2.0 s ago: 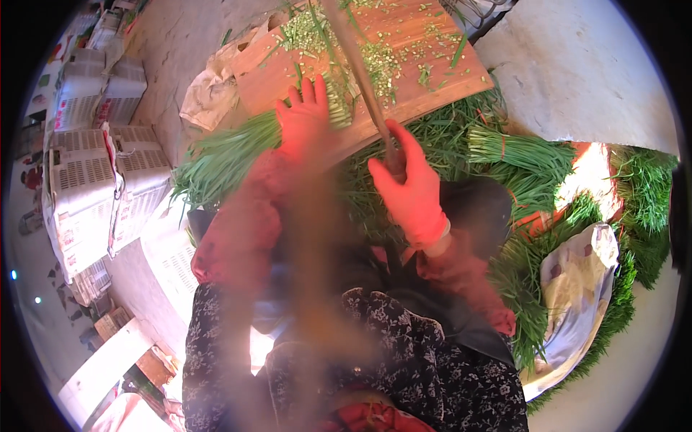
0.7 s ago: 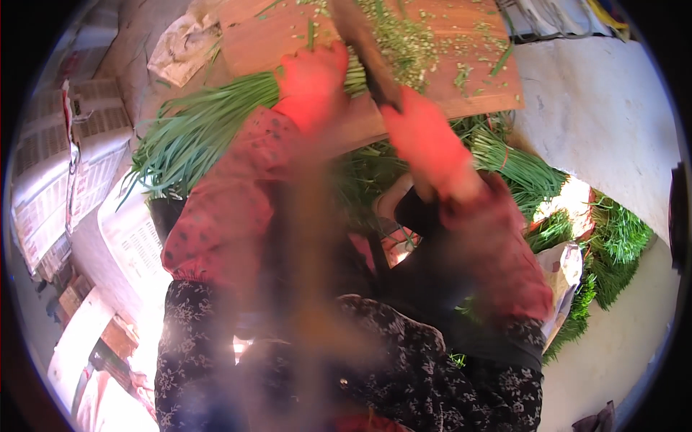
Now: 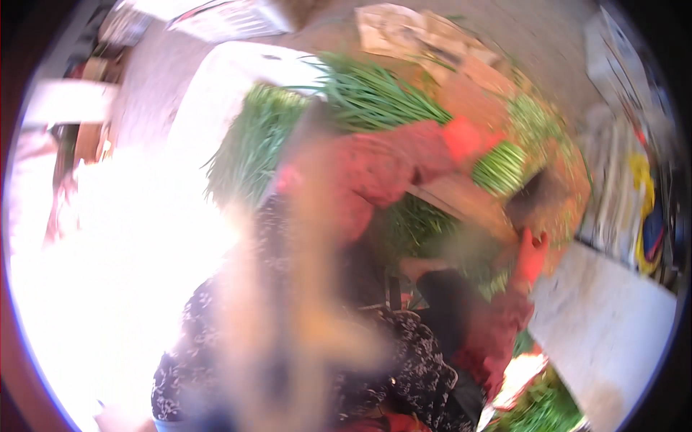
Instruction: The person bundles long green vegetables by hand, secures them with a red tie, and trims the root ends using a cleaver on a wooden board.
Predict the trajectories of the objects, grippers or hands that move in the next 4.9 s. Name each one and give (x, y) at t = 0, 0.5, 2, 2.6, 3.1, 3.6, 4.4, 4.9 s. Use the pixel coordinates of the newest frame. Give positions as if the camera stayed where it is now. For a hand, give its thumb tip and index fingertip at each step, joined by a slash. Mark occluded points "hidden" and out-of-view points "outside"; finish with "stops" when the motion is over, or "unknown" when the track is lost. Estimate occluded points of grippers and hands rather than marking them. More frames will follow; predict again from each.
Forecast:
tied bundle of green chives: (411, 113) (542, 180) (143, 170) (241, 159) (252, 163) (234, 157) (214, 195) (214, 195)
left hand: (485, 168)/(515, 133) (537, 269)/(501, 81) (207, 178)/(201, 154) (239, 201)/(229, 180) (248, 205)/(246, 189) (260, 157)/(253, 142) (291, 132)/(298, 132) (268, 108)/(273, 110)
right hand: (528, 232)/(541, 232) (523, 228)/(523, 162) (262, 95)/(279, 84) (267, 172)/(265, 142) (269, 168)/(262, 143) (272, 156)/(277, 130) (486, 296)/(488, 279) (448, 358)/(445, 353)

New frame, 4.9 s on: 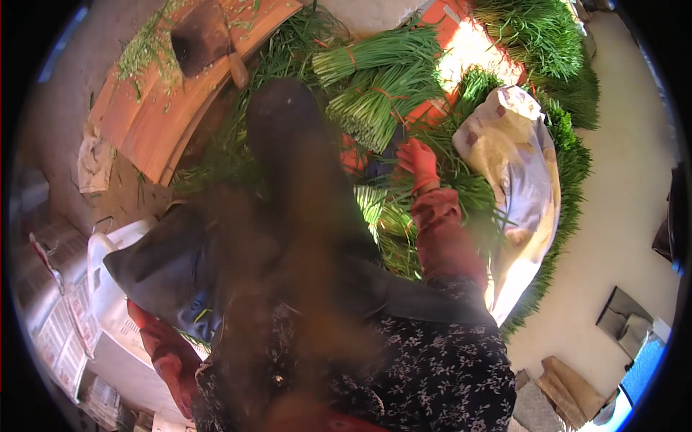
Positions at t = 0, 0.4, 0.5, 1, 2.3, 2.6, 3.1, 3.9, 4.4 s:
tied bundle of green chives: (389, 99) (382, 93) (382, 93) (405, 104) (363, 53) (339, 21) (96, 231) (133, 259) (134, 242)
left hand: (134, 284)/(138, 278) (146, 328)/(145, 327) (147, 327)/(144, 327) (101, 285)/(98, 282) (119, 296)/(119, 297) (170, 177)/(134, 148) (64, 207)/(64, 147) (96, 239)/(91, 190) (99, 210)/(86, 181)
right hand: (411, 135)/(409, 137) (361, 93)/(398, 97) (365, 93)/(400, 101) (406, 112)/(393, 108) (359, 71)/(367, 57) (332, 33)/(358, 11) unknown

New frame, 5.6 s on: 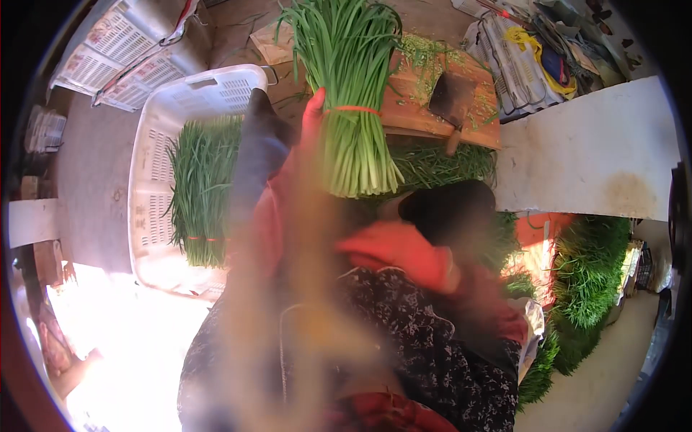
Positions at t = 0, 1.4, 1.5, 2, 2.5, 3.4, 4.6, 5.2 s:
tied bundle of green chives: (348, 89) (313, 91) (315, 92) (362, 71) (353, 86) (369, 106) (357, 95) (376, 108)
left hand: (316, 88)/(372, 95) (296, 85)/(337, 83) (295, 81)/(335, 80) (311, 60)/(321, 40) (331, 88)/(370, 98) (362, 119)/(369, 110) (350, 112)/(366, 103) (358, 130)/(371, 120)
right hand: (365, 241)/(347, 216) (385, 155)/(377, 148) (375, 152)/(363, 143) (405, 128)/(403, 82) (405, 226)/(397, 217) (399, 131)/(399, 134) (409, 142)/(405, 142) (436, 115)/(433, 106)

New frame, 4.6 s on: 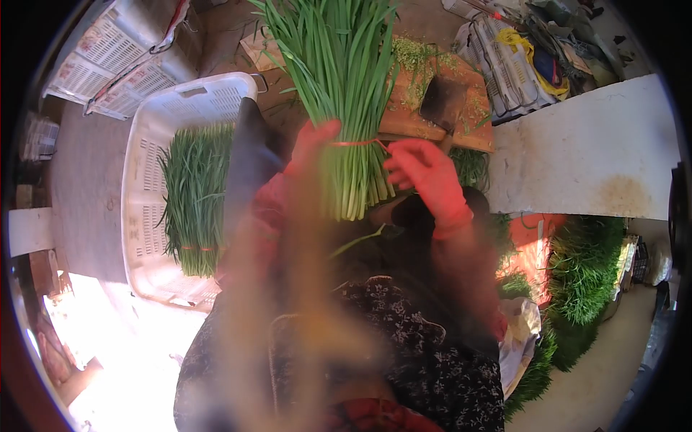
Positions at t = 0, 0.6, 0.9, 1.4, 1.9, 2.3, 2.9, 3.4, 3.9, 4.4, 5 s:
tied bundle of green chives: (344, 103) (364, 116) (369, 122) (363, 116) (388, 126) (399, 134) (395, 107) (391, 131) (397, 132) (359, 114) (370, 128)
left hand: (337, 122)/(354, 110) (346, 140)/(360, 128) (347, 142)/(366, 134) (362, 136)/(365, 122) (386, 167)/(378, 138) (393, 174)/(391, 149) (390, 147)/(379, 110) (349, 121)/(351, 111) (362, 154)/(338, 112) (335, 132)/(346, 121) (375, 144)/(352, 105)
right hand: (399, 151)/(395, 149) (426, 121)/(423, 112) (416, 123)/(409, 122) (374, 287)/(368, 292) (390, 94)/(398, 92) (402, 105)/(390, 111) (411, 105)/(417, 90) (445, 153)/(448, 138) (441, 139)/(446, 125) (438, 109)/(457, 90) (388, 141)/(397, 124)

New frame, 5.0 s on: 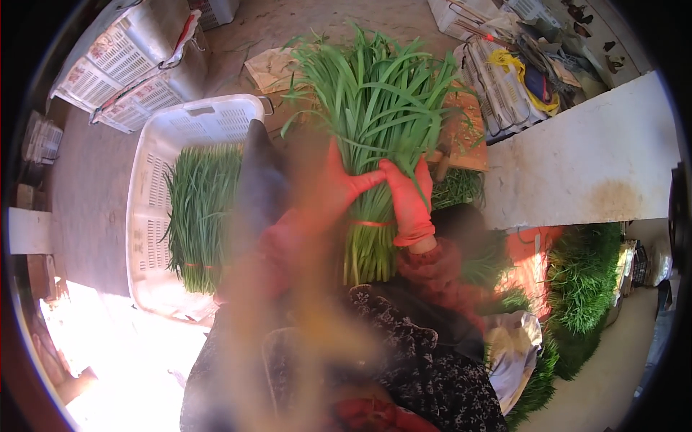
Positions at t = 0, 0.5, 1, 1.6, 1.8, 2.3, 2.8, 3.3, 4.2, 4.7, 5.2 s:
tied bundle of green chives: (371, 151) (376, 145) (389, 157) (410, 167) (413, 156) (414, 156) (382, 158) (380, 159) (364, 163) stops
left hand: (376, 166)/(353, 129) (367, 166)/(358, 144) (384, 168)/(379, 147) (407, 175)/(400, 151) (407, 178)/(403, 155) (406, 176)/(402, 155) (369, 168)/(367, 152) (366, 170)/(365, 153) (357, 172)/(355, 151) (352, 185)/(345, 167) (349, 187)/(344, 171)
right hand: (387, 163)/(395, 147) (385, 151)/(400, 139) (440, 173)/(448, 164) (395, 131)/(404, 127) (436, 84)/(440, 85) (457, 52)/(447, 52) (391, 188)/(389, 181) (389, 192)/(386, 184) (367, 176)/(399, 146) (380, 176)/(406, 155) (383, 180)/(397, 160)

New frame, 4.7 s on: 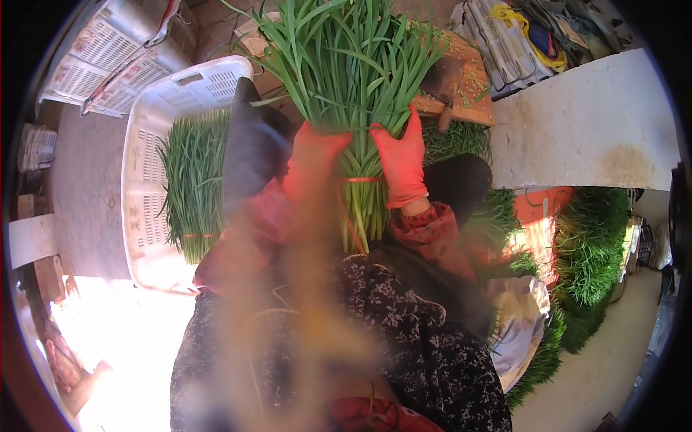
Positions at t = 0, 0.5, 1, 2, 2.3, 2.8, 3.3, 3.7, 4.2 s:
tied bundle of green chives: (359, 113) (359, 115) (363, 115) (362, 114) (363, 113) (361, 118) (373, 111) stops
left hand: (346, 133)/(338, 115) (343, 136)/(338, 121) (352, 132)/(344, 118) (356, 132)/(349, 117) (356, 131)/(349, 117) (355, 131)/(349, 118) (344, 115)/(353, 106) (373, 116)/(359, 88) (358, 123)/(345, 96)
right hand: (375, 122)/(404, 101) (380, 127)/(394, 107) (408, 137)/(404, 128) (371, 134)/(377, 139) (379, 134)/(379, 138) (371, 161)/(372, 169) (392, 142)/(386, 125) (373, 141)/(392, 123) (390, 134)/(391, 116)

